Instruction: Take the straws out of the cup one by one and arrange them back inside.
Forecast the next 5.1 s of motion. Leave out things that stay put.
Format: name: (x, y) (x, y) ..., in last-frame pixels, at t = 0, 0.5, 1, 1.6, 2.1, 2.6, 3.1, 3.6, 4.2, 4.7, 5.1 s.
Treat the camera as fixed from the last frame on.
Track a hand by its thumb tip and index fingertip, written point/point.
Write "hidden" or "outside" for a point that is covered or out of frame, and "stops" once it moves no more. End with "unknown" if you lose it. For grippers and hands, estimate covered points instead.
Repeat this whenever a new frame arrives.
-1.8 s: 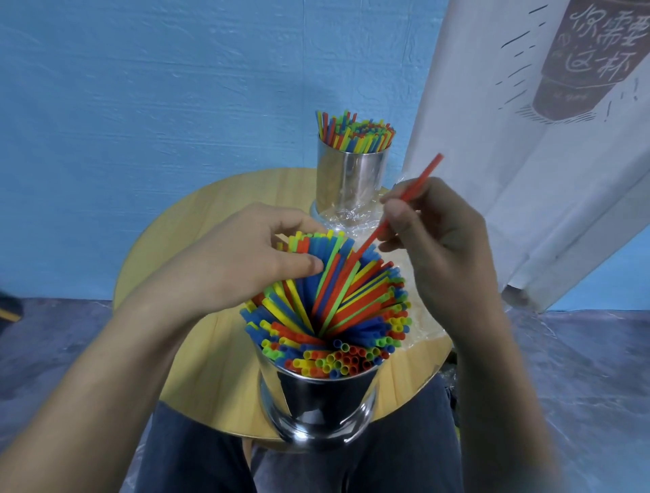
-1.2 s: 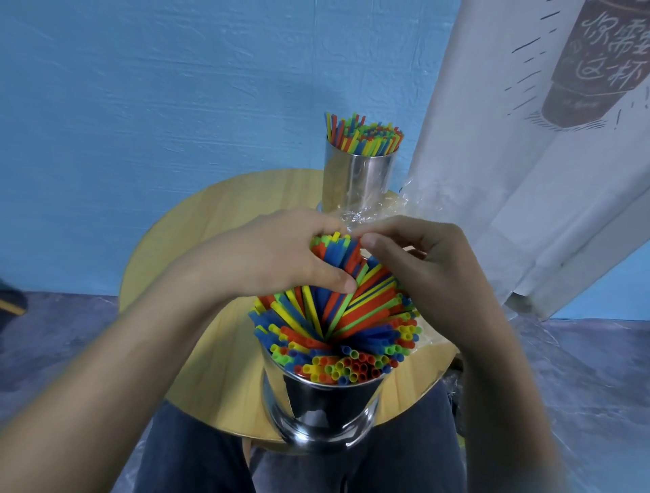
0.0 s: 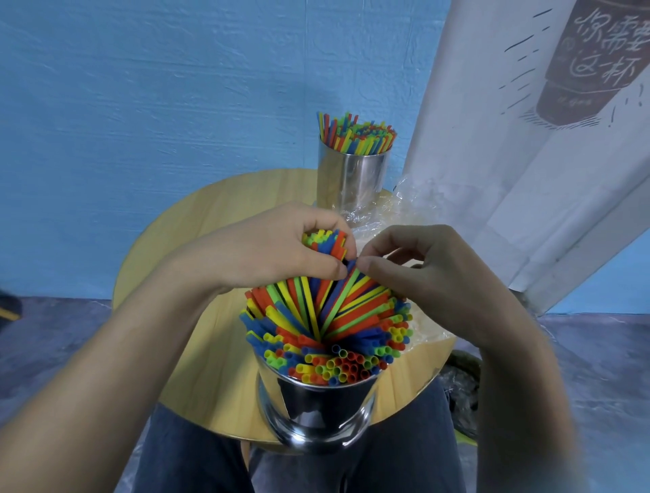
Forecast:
pair of red and green straws: hidden hidden (336, 294) (339, 288) (339, 281) (347, 267) (344, 238) (306, 166) (424, 200) (447, 217) (410, 234)
left hand: (351, 265)/(355, 257) (361, 280)/(351, 259) (353, 273)/(353, 264) (358, 263)/(357, 248) (348, 253)/(342, 242) (372, 263)/(358, 249) (368, 217)/(357, 217) (266, 118)/(263, 126) (347, 215)/(341, 214) (344, 273)/(364, 243) (348, 271)/(361, 247)
right hand: (364, 259)/(363, 269) (366, 263)/(356, 268) (366, 265)/(360, 264) (358, 259)/(350, 267) (352, 259)/(349, 258) (364, 242)/(360, 244) (373, 219)/(371, 226) (368, 234)/(356, 239) (481, 182)/(453, 192) (494, 181)/(471, 199) (439, 185)/(428, 208)

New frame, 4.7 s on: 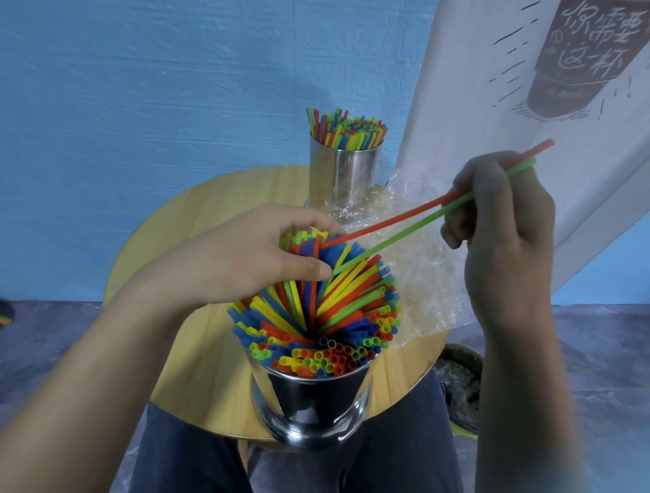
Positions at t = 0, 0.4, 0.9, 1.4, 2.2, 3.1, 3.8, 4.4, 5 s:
steel cup of colorful straws: (311, 371) (311, 371) (311, 371) (308, 380) (310, 384) (310, 384) (289, 357) (290, 365) (290, 365)
pair of red and green straws: (435, 209) (398, 227) (341, 274) hidden hidden hidden hidden hidden hidden
red straw: hidden hidden hidden hidden (302, 185) (433, 201) (309, 263) hidden hidden
left hand: (334, 268)/(354, 238) (338, 266)/(351, 242) (335, 256)/(332, 237) (354, 263)/(345, 253) (271, 109)/(273, 98) (342, 287)/(358, 235) (307, 269)/(318, 228) (310, 246)/(308, 238) (328, 249)/(310, 242)
right hand: (481, 173)/(459, 192) (427, 178)/(416, 202) (366, 222)/(344, 228) (362, 227)/(348, 243) (361, 240)/(344, 247) (476, 168)/(451, 179) (328, 229)/(309, 238) (340, 234)/(323, 247) (336, 233)/(325, 249)

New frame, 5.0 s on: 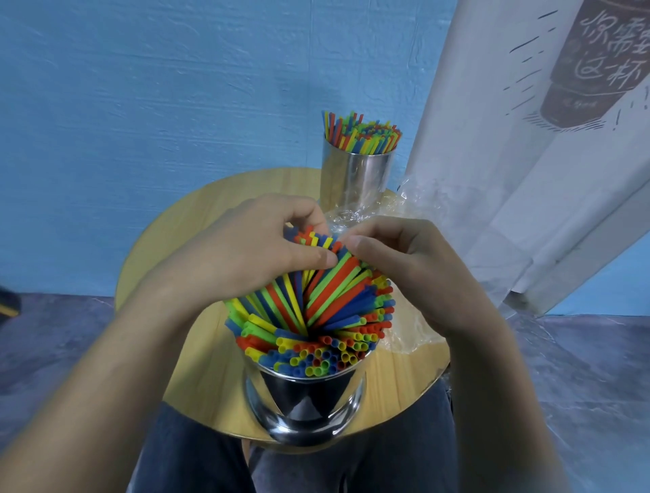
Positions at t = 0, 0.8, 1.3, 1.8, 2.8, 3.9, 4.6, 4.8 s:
red straw: (321, 273) (298, 195) (285, 168) (433, 209) hidden hidden hidden hidden
yellow straw: hidden hidden hidden hidden (322, 274) (292, 156) (425, 205) (378, 221)
left hand: (346, 254)/(327, 246) (285, 124)/(285, 122) (227, 123)/(213, 116) (343, 262)/(346, 224) (354, 253)/(344, 242) (237, 99)/(231, 85) (342, 261)/(348, 244) (347, 265)/(347, 237)
right hand: (353, 238)/(341, 254) (352, 237)/(346, 242) (369, 221)/(357, 221) (491, 169)/(453, 188) (364, 240)/(352, 243) (369, 227)/(352, 231) (470, 173)/(459, 183) (400, 191)/(396, 192)

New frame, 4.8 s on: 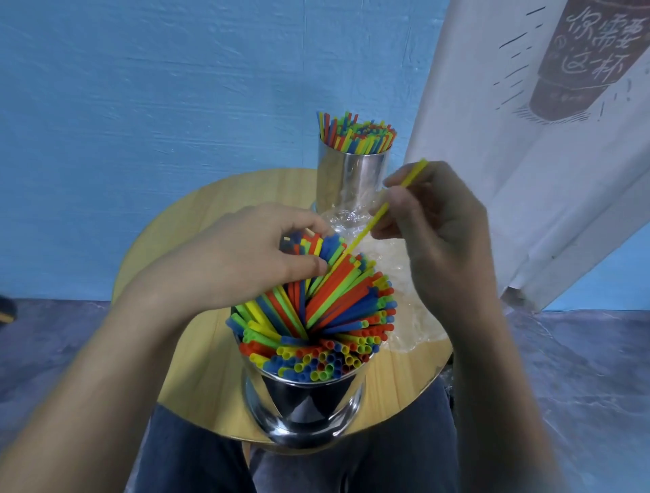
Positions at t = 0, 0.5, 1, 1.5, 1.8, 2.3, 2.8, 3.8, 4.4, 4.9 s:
steel cup of colorful straws: (304, 371) (304, 371) (299, 364) (298, 361) (300, 357) stops
green straw: hidden hidden hidden hidden hidden hidden hidden (338, 155) (451, 210) (374, 238)
left hand: (343, 265)/(343, 237) (347, 266)/(320, 249) (332, 272)/(319, 235) (339, 250)/(323, 249) (332, 240)/(322, 243) (320, 243)/(322, 235) (347, 263)/(331, 248) (278, 126)/(278, 130) (348, 236)/(357, 227) (341, 228)/(342, 225)
right hand: (395, 190)/(391, 191) (367, 217)/(347, 228) (354, 234)/(329, 256) (351, 242)/(330, 249) (355, 234)/(338, 242) (366, 222)/(342, 232) (370, 245)/(355, 251) (407, 198)/(397, 189) unknown

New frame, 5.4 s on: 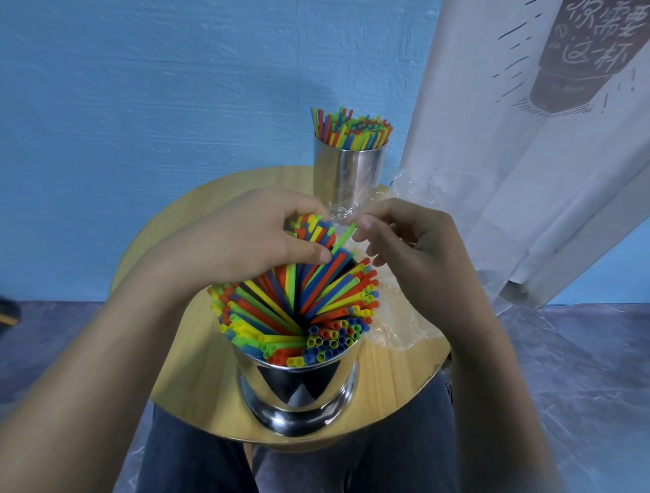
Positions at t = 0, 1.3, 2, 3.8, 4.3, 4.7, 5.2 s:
steel cup of colorful straws: (299, 355) (291, 348) (292, 347) (280, 330) (273, 322) (263, 280) (256, 216)
left hand: (337, 253)/(335, 243) (314, 242)/(308, 234) (320, 242)/(320, 232) (291, 256)/(288, 238) (239, 288)/(263, 221) (248, 283)/(229, 215) (260, 250)/(226, 214)
right hand: (363, 218)/(350, 225) (337, 243)/(322, 241) (358, 228)/(329, 237) (276, 289)/(283, 229) (326, 298)/(315, 220) (268, 302)/(295, 216) (272, 248)/(293, 220)

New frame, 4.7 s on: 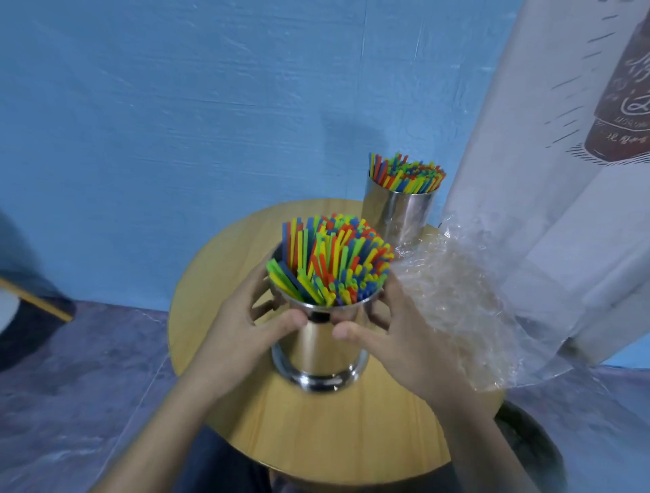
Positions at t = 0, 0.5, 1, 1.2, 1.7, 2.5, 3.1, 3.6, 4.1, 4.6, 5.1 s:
steel cup of colorful straws: (325, 316) (310, 249) (297, 212) (295, 206) stops
steel cup of colorful straws: (397, 212) (397, 212) (397, 212) (397, 212) (397, 212) (399, 214) (394, 174) (361, 232) (330, 314) (330, 341) (342, 350)
left hand: (310, 317)/(294, 249) (310, 281)/(282, 244) (302, 236)/(265, 206) (297, 232)/(262, 202) (341, 249)/(331, 238) (386, 232)/(360, 208) (384, 193)/(355, 163) (351, 253)/(318, 208) (321, 352)/(288, 287) (325, 328)/(323, 257) (337, 278)/(341, 260)
right hand: (325, 336)/(356, 256) (321, 280)/(342, 254) (311, 241)/(332, 228) (313, 232)/(330, 217) (376, 251)/(379, 245) (406, 230)/(425, 223) (399, 198)/(415, 174) (367, 260)/(388, 227) (342, 347)/(376, 289) (340, 340)/(367, 240) (339, 301)/(362, 240)

